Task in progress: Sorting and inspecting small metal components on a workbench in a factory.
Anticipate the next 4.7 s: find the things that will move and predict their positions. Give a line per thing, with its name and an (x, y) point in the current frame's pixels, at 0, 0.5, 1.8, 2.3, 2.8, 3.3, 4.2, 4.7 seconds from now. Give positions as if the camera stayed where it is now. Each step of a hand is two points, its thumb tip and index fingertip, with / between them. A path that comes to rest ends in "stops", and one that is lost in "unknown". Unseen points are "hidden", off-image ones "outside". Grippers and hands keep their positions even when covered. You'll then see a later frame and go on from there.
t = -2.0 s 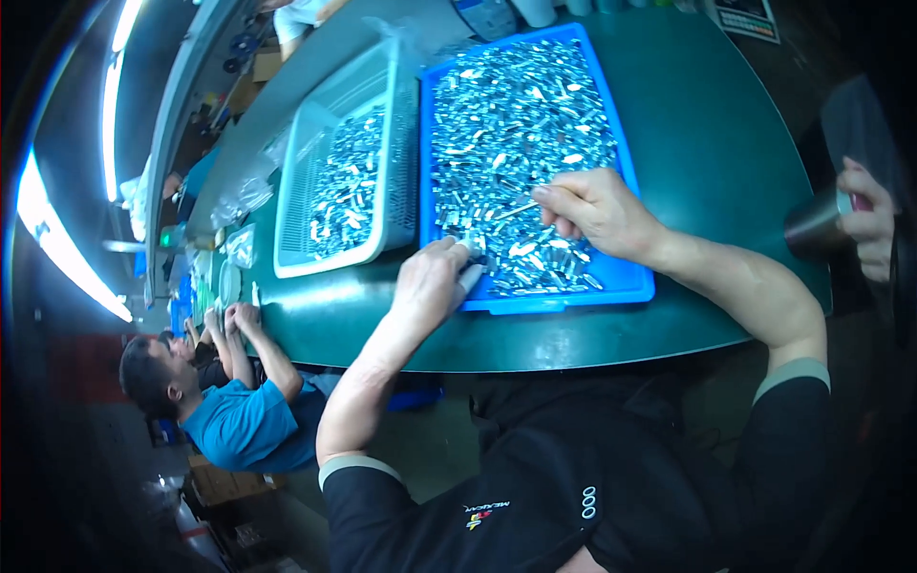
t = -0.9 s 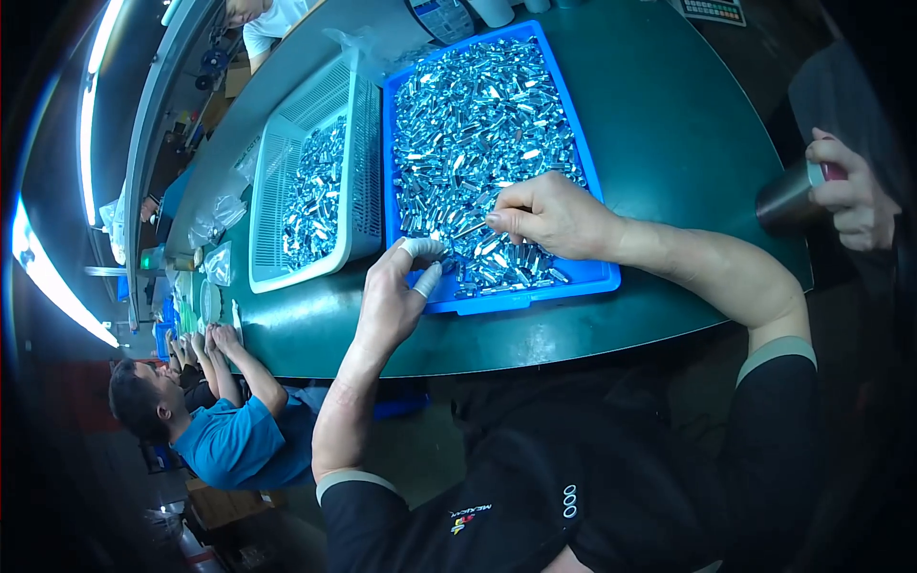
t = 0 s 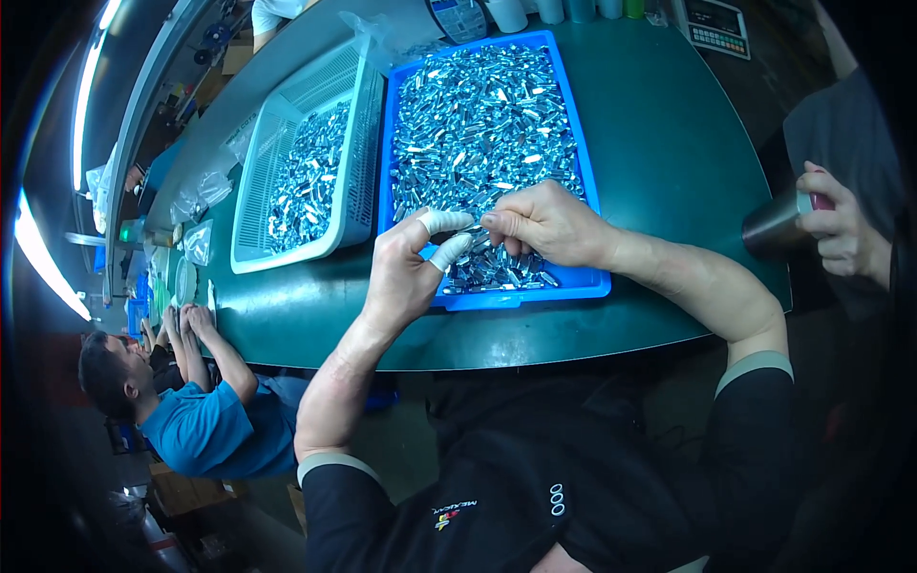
thin metal scraping tool: (474, 226) (473, 203) (476, 211) (476, 206) (467, 214) (472, 222) (476, 218) (466, 214)
left hand: (466, 239)/(463, 223) (412, 255)/(413, 226) (448, 226)/(441, 213) (447, 215)/(435, 204) (401, 239)/(406, 221) (448, 236)/(443, 220) (459, 234)/(452, 220) (433, 227)/(429, 215)
right hand: (484, 219)/(497, 246) (497, 193)/(505, 223) (494, 200)/(501, 222) (493, 200)/(503, 220) (492, 206)/(503, 213) (493, 213)/(500, 212) (494, 209)/(505, 221) (487, 210)/(501, 233)

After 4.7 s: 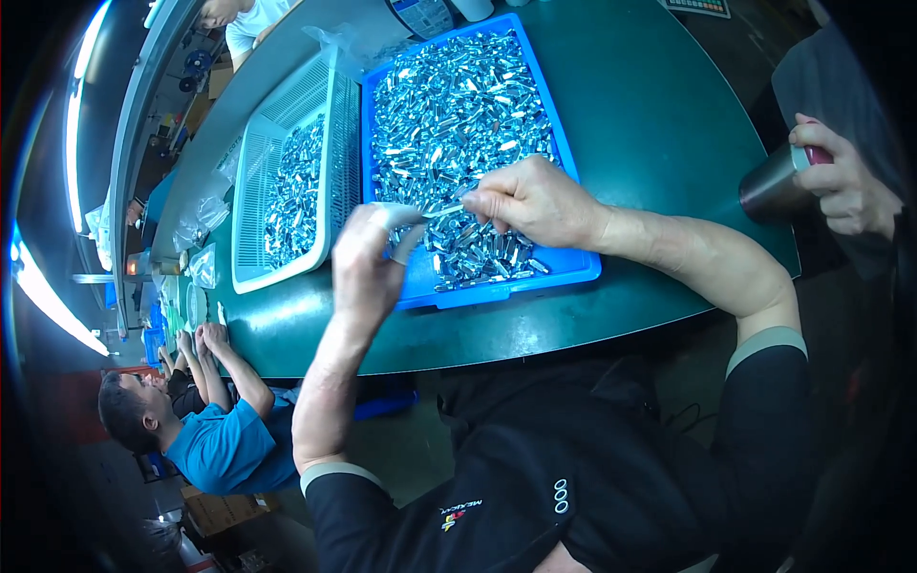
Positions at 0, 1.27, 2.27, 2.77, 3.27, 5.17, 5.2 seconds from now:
thin metal scraping tool: (446, 211) (449, 222) (464, 224) (447, 206) (452, 209) (453, 193) (453, 196)
small shiny metal piece: hidden (423, 228) (463, 228) hidden hidden hidden hidden
small shiny metal piece: hidden hidden hidden (397, 288) (404, 285) (429, 211) (428, 212)
left hand: (416, 228)/(408, 216) (419, 238)/(410, 218) (463, 239)/(455, 222) (357, 235)/(349, 220) (397, 289)/(398, 276) (409, 219)/(427, 202) (411, 218)/(427, 202)
right hand: (465, 204)/(484, 225) (467, 212)/(485, 224) (464, 217)/(488, 236) (470, 191)/(484, 210) (475, 193)/(484, 210) (477, 180)/(482, 188) (477, 180)/(482, 188)

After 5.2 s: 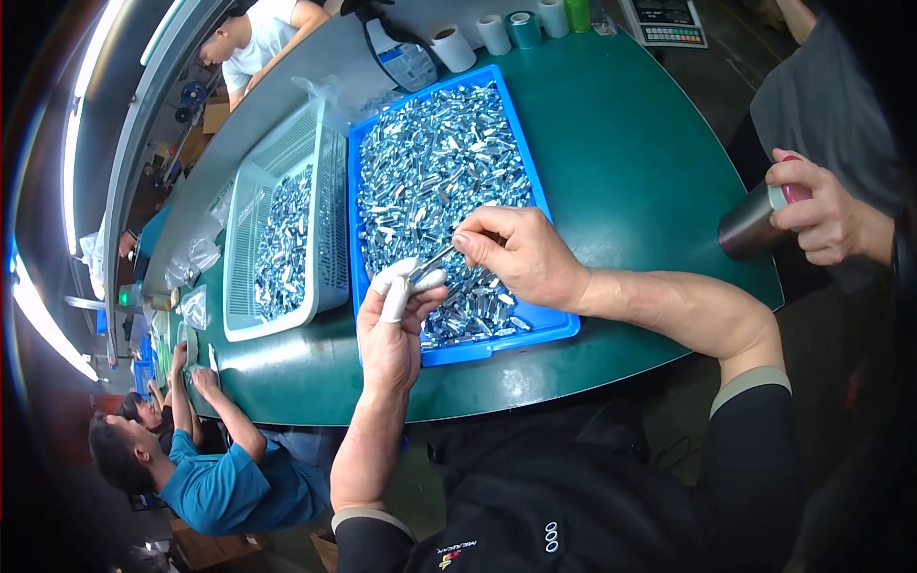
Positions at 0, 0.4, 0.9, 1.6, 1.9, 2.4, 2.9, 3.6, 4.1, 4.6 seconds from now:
thin metal scraping tool: (436, 259) (450, 274) (434, 252) (434, 272) (433, 284) (441, 280) (442, 282) (431, 266) (418, 209) (228, 16)
small shiny metal piece: (411, 275) (441, 278) hidden hidden hidden hidden hidden hidden hidden hidden
small shiny metal piece: hidden hidden hidden hidden (413, 300) (429, 286) (440, 283) hidden hidden hidden
left hand: (396, 280)/(411, 263) (435, 284)/(438, 267) (294, 264)/(285, 245) (379, 307)/(377, 301) (410, 307)/(399, 299) (430, 292)/(418, 286) (439, 292)/(427, 280) (391, 313)/(384, 306) (394, 309)/(390, 306) (410, 308)/(404, 296)
right hand: (458, 243)/(463, 251) (454, 258)/(473, 282) (461, 228)/(474, 262) (449, 250)/(466, 276) (450, 266)/(466, 279) (450, 261)/(468, 285) (448, 270)/(465, 298) (453, 256)/(459, 275) (438, 196)/(445, 220) outside/(289, 21)

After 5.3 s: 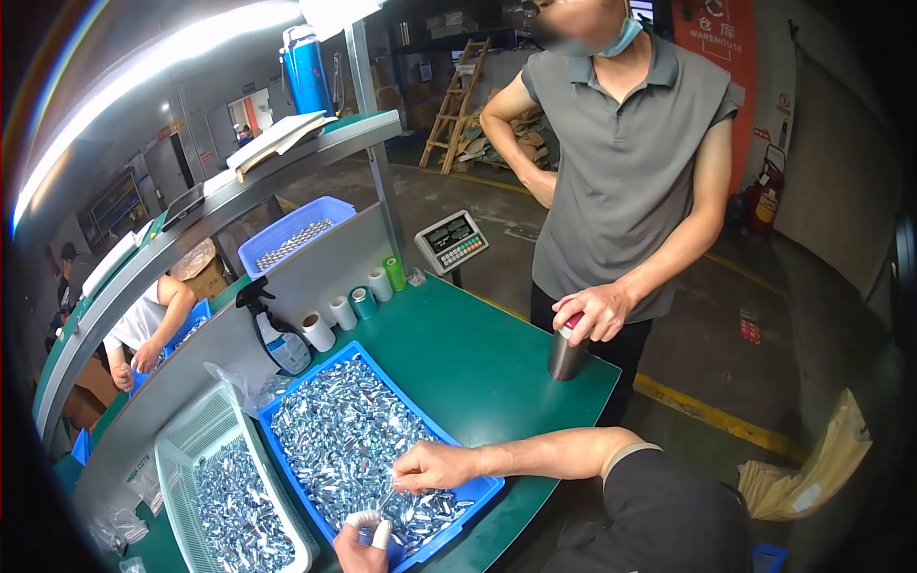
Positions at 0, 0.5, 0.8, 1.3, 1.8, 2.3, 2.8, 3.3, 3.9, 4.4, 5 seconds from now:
thin metal scraping tool: (385, 500) (390, 506) (399, 517) (393, 523) (382, 514) (388, 509) (375, 483) (370, 478) (382, 501) (380, 480) (383, 481)
small shiny metal piece: hidden hidden hidden hidden hidden hidden hidden hidden (353, 503) (354, 493) (367, 490)
left hand: (388, 526)/(380, 520) (383, 536)/(376, 527) (391, 539)/(389, 530) (394, 531)/(388, 522) (389, 527)/(384, 516) (393, 520)/(387, 509) (329, 528)/(323, 520) (345, 533)/(333, 521) (345, 501)/(347, 495) (347, 494)/(338, 485) (363, 494)/(355, 483)
right hand: (394, 484)/(409, 490) (402, 495)/(410, 497) (408, 513)/(414, 508) (405, 524)/(415, 514) (394, 516)/(407, 506) (395, 506)/(403, 500) (392, 474)/(401, 477) (388, 467)/(399, 476) (395, 489)/(407, 490) (395, 468)/(406, 472) (393, 466)/(407, 473)

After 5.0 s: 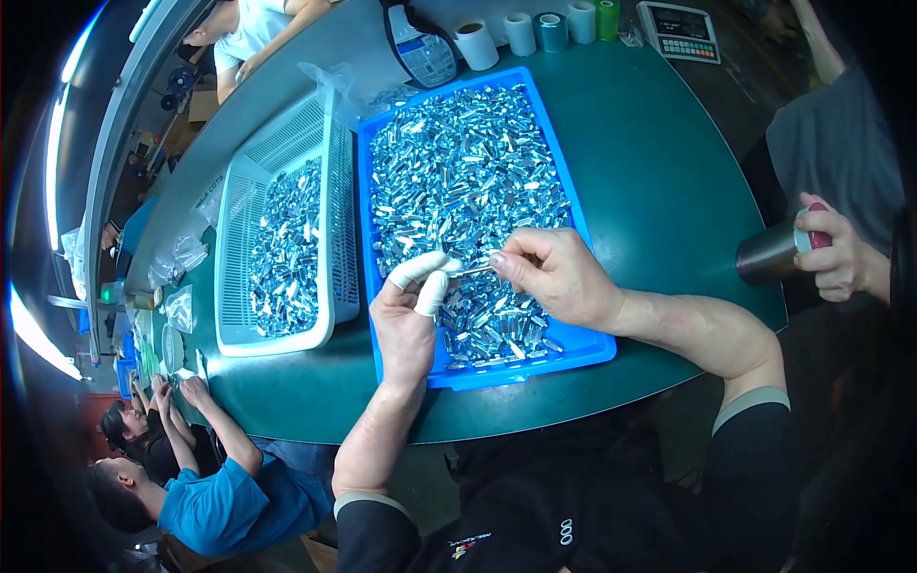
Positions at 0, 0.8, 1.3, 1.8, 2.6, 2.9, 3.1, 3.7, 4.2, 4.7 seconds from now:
thin metal scraping tool: (471, 269) (475, 271) (481, 281) (470, 258) (481, 268) (448, 303) (450, 307) (454, 303) (446, 321) (455, 280)
small shiny metal piece: (446, 269) (458, 275) (476, 282) hidden hidden hidden hidden hidden hidden hidden
small shiny metal piece: hidden hidden hidden hidden (448, 277) (430, 308) (434, 308) (439, 310) (438, 320) hidden
left hand: (437, 274)/(436, 253) (452, 281)/(456, 264) (471, 295)/(471, 272) (325, 277)/(312, 251) (435, 290)/(428, 273) (424, 314)/(417, 304) (433, 314)/(430, 305) (436, 315)/(431, 304) (442, 325)/(438, 315) (365, 310)/(351, 298)
right hand: (495, 257)/(509, 271) (495, 263)/(503, 268) (486, 271)/(503, 291) (498, 242)/(507, 272) (492, 264)/(505, 275) (456, 291)/(482, 307) (461, 289)/(487, 311) (463, 282)/(494, 317) (461, 320)/(471, 311) (478, 264)/(495, 294)

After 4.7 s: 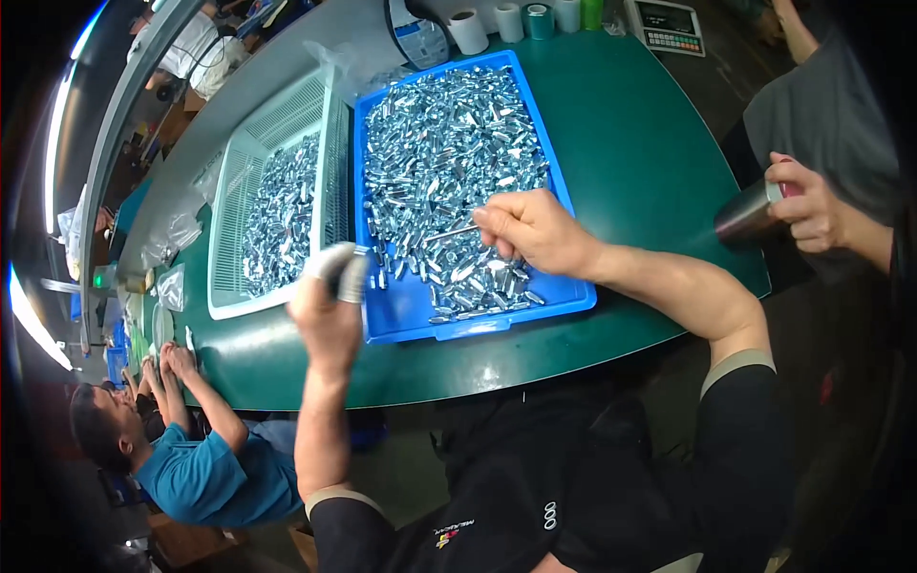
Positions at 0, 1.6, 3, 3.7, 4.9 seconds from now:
thin metal scraping tool: (453, 232) (459, 246) (445, 253) (457, 255) (445, 243)
small shiny metal piece: hidden (443, 253) (415, 245) (440, 263) hidden
left hand: (363, 261)/(350, 247) (436, 258)/(437, 243) (412, 247)/(411, 227) (438, 268)/(426, 254) (398, 278)/(400, 253)
right hand: (475, 216)/(491, 248) (476, 230)/(490, 249) (468, 252)/(490, 262) (472, 238)/(490, 259) (469, 233)/(483, 260)

